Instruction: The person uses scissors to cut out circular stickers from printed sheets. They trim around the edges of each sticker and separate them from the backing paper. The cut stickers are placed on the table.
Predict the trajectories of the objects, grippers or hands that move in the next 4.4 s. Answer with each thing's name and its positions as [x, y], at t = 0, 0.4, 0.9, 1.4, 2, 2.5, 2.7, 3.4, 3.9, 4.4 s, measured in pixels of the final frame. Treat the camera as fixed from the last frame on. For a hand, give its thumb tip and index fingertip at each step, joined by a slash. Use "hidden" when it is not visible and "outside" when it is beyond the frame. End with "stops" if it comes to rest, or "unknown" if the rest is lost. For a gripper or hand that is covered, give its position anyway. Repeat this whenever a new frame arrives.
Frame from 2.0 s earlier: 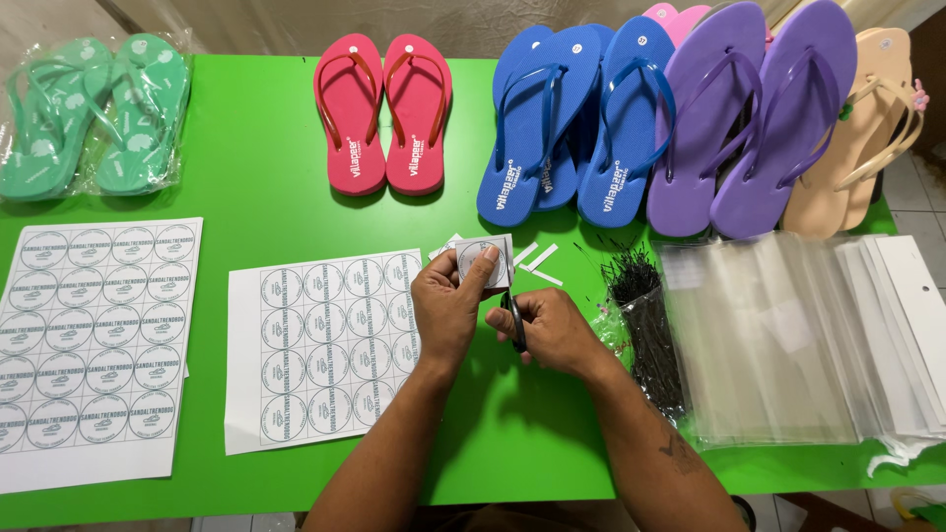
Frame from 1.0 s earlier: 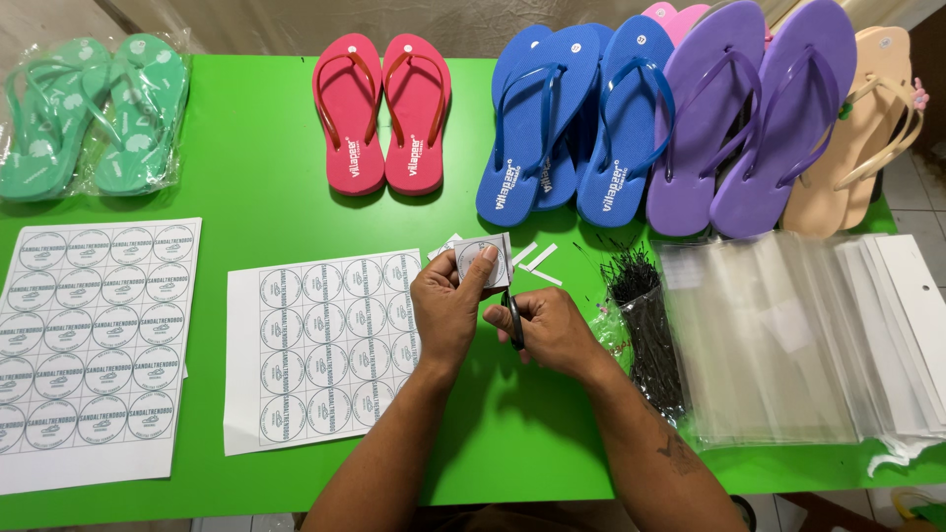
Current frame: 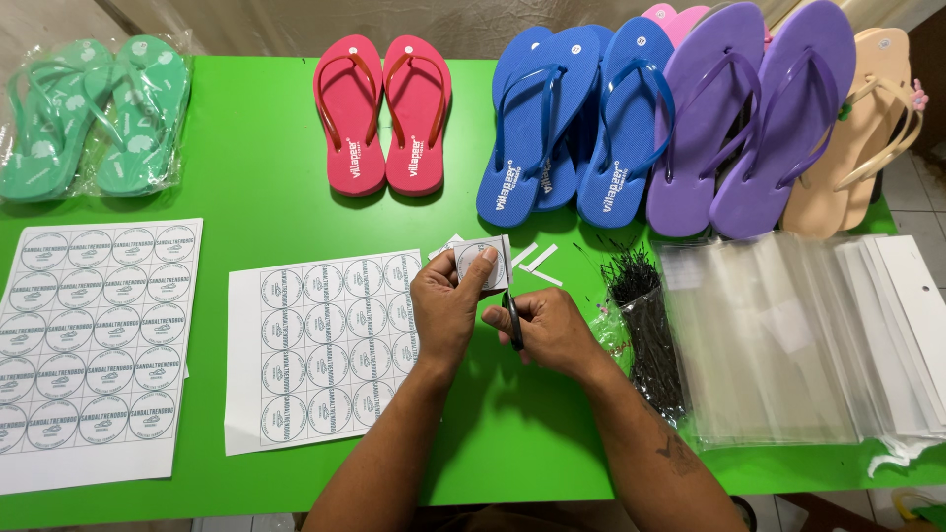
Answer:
black-handled scissors: [511, 309] [517, 303] [517, 304] [515, 302] [539, 277] [573, 265] [575, 267] [528, 288] [512, 305] [512, 306]
small square sticker with round logo: [480, 263] [489, 268] [489, 267] [487, 267] [481, 266] [498, 276] [504, 265] [474, 241] [486, 248] [486, 248]
left hand: [485, 254]/[489, 258] [494, 256]/[496, 265] [493, 256]/[495, 265] [492, 257]/[494, 262] [488, 256]/[493, 258] [517, 284]/[502, 252] [494, 259]/[478, 234] [479, 250]/[481, 250] [490, 255]/[494, 256] [490, 254]/[492, 256]
right hand: [487, 313]/[511, 341] [492, 308]/[510, 337] [491, 308]/[510, 337] [491, 306]/[512, 338] [534, 264]/[529, 316] [527, 273]/[542, 257] [525, 274]/[543, 255] [511, 295]/[506, 325] [498, 316]/[497, 340] [498, 315]/[502, 344]

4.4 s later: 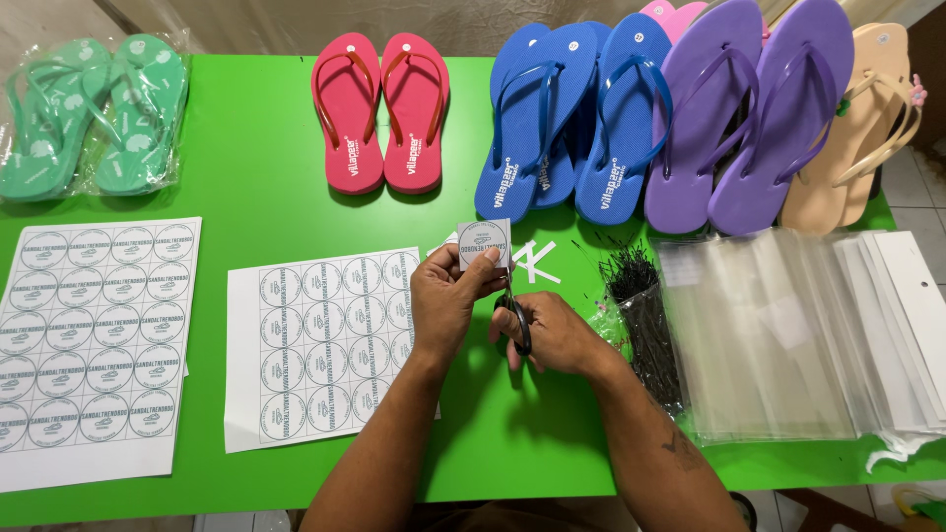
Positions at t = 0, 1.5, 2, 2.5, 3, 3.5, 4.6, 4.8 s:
left hand: [489, 251]/[491, 253] [485, 249]/[487, 248] [483, 249]/[486, 247] [483, 248]/[484, 249] [482, 248]/[485, 247] [473, 241]/[481, 243] [485, 248]/[489, 249] [484, 248]/[490, 249]

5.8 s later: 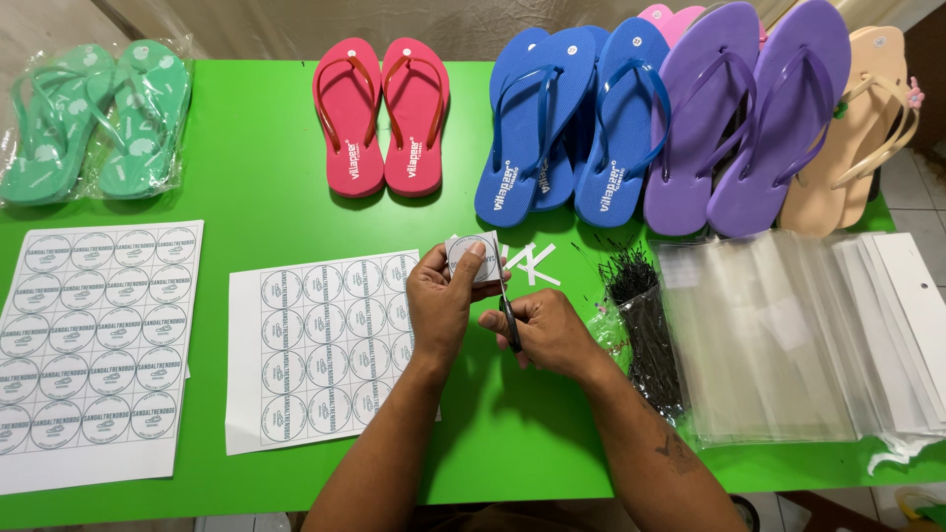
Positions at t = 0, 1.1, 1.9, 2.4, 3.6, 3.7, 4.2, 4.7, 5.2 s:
black-handled scissors: [506, 301] [514, 302] [512, 302] [511, 301] [560, 269] [564, 268] [587, 268] [563, 266] [554, 265]
small square sticker with round logo: [473, 257] [484, 267] [482, 268] [482, 267] [486, 265] [490, 262] [527, 292] [446, 241] [453, 259]
left hand: [475, 247]/[483, 248] [491, 256]/[494, 259] [490, 254]/[494, 260] [489, 255]/[493, 260] [488, 257]/[494, 255] [486, 255]/[493, 253] [530, 289]/[523, 290] [431, 232]/[433, 222] [450, 247]/[427, 236]
right hand: [483, 317]/[510, 346] [491, 311]/[507, 337] [487, 311]/[506, 339] [487, 310]/[506, 340] [510, 279]/[531, 262] [514, 276]/[536, 260] [538, 268]/[560, 244] [517, 264]/[541, 246] [510, 271]/[533, 250]

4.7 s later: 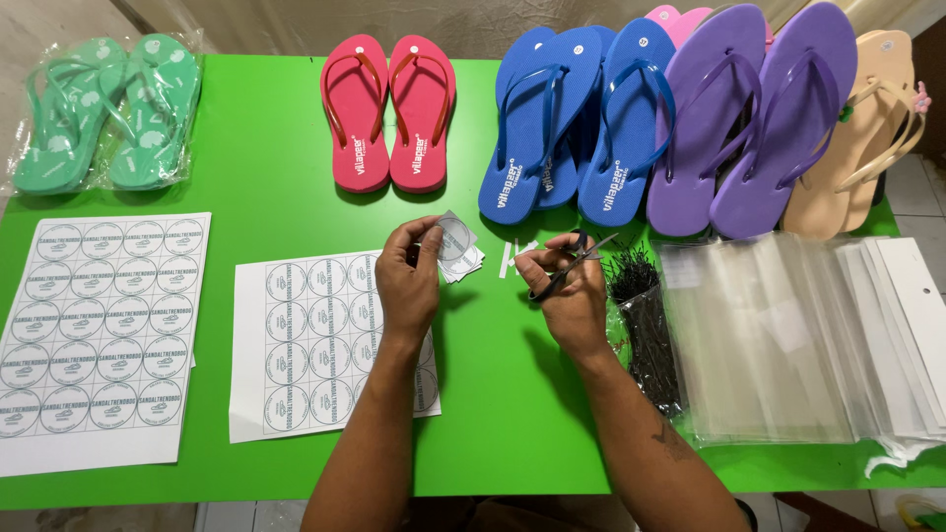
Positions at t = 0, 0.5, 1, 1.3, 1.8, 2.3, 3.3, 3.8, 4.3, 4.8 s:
black-handled scissors: [569, 265] [561, 264] [520, 274] [515, 274] [508, 272] [514, 274] [522, 276] [511, 285] [650, 258] [646, 253]
small square sticker with round logo: [454, 236] [460, 255] [457, 251] [455, 256] [456, 257] [458, 255] [465, 255] hidden hidden hidden
printed sheet of sixteen round stickers: [334, 343] [334, 343] [334, 343] [334, 343] [334, 343] [334, 343] [337, 358] [417, 337] [531, 184] [524, 188]
left hand: [440, 227]/[441, 218] [457, 243]/[435, 232] [466, 285]/[448, 224] [461, 290]/[439, 229] [442, 270]/[428, 228] [440, 272]/[438, 249] [412, 314]/[377, 268] [450, 266]/[416, 230] [525, 314]/[486, 323] [531, 282]/[524, 280]
right hand: [524, 262]/[548, 244] [517, 268]/[540, 248] [484, 291]/[505, 250] [478, 294]/[500, 252] [474, 296]/[494, 251] [478, 293]/[499, 251] [483, 291]/[508, 254] [485, 303]/[506, 276] [611, 241]/[650, 243] [608, 239]/[645, 236]

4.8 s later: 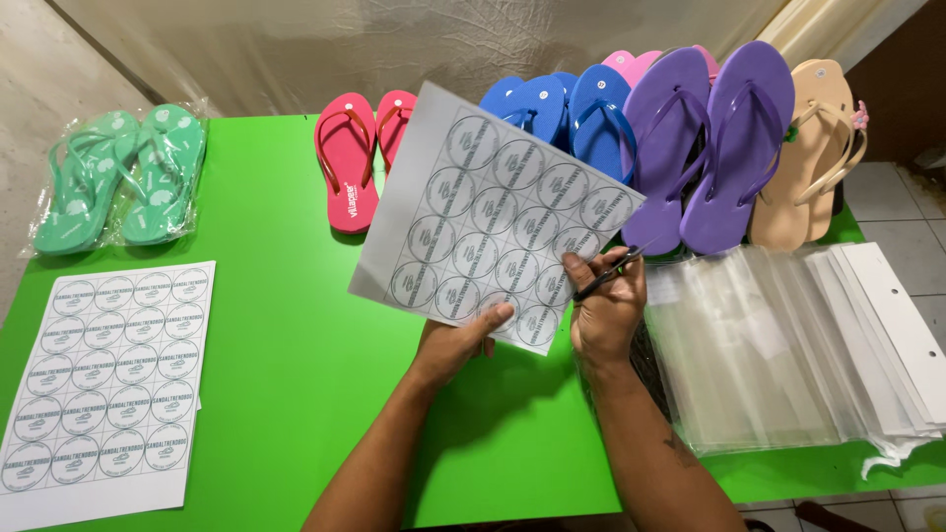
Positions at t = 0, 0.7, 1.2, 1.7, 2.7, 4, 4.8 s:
black-handled scissors: [610, 273] [511, 321] [511, 323] [515, 322] [513, 320] [510, 316] [508, 314]
printed sheet of sixteen round stickers: [489, 222] [403, 187] [428, 202] [429, 206] [424, 207] [412, 215] [412, 218]
left hand: [506, 309]/[501, 308] [463, 230]/[461, 231] [479, 247]/[474, 236] [483, 251]/[484, 241] [483, 253]/[487, 245] [476, 253]/[482, 249] [473, 253]/[474, 246]
right hand: [574, 262]/[608, 257] [496, 329]/[495, 355] [499, 329]/[501, 363] [498, 330]/[506, 359] [493, 328]/[508, 358] [489, 331]/[512, 362] [486, 332]/[515, 362]

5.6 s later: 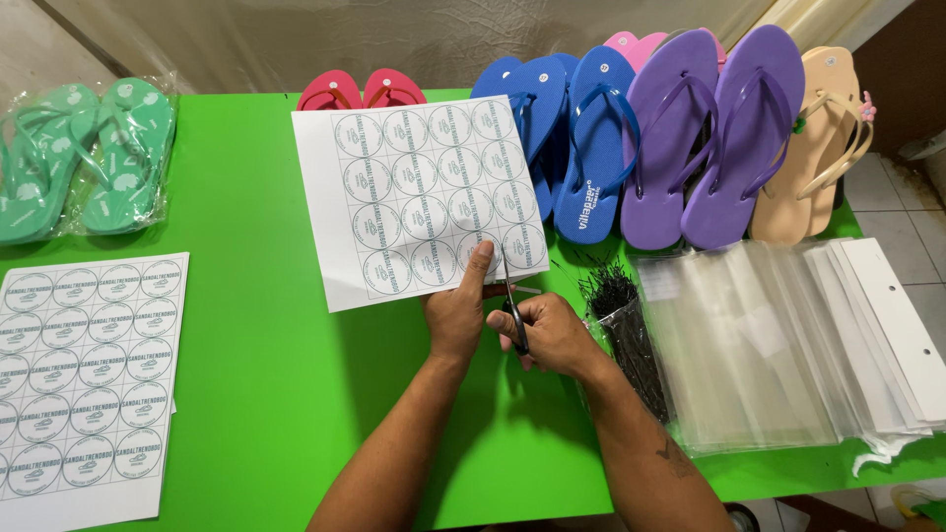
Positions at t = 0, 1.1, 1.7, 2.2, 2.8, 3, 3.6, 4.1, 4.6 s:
printed sheet of sixteen round stickers: [420, 201] [421, 196] [436, 197] [434, 196] [432, 196] [434, 198] [446, 197] stops
left hand: [482, 246]/[476, 237] [486, 244]/[473, 231] [500, 252]/[491, 241] [499, 252]/[489, 239] [498, 251]/[487, 237] [498, 251]/[487, 237] [508, 257]/[501, 248] [505, 258]/[498, 246] [493, 252]/[476, 234]
right hand: [492, 318]/[513, 349] [493, 314]/[514, 347] [503, 310]/[519, 343] stops

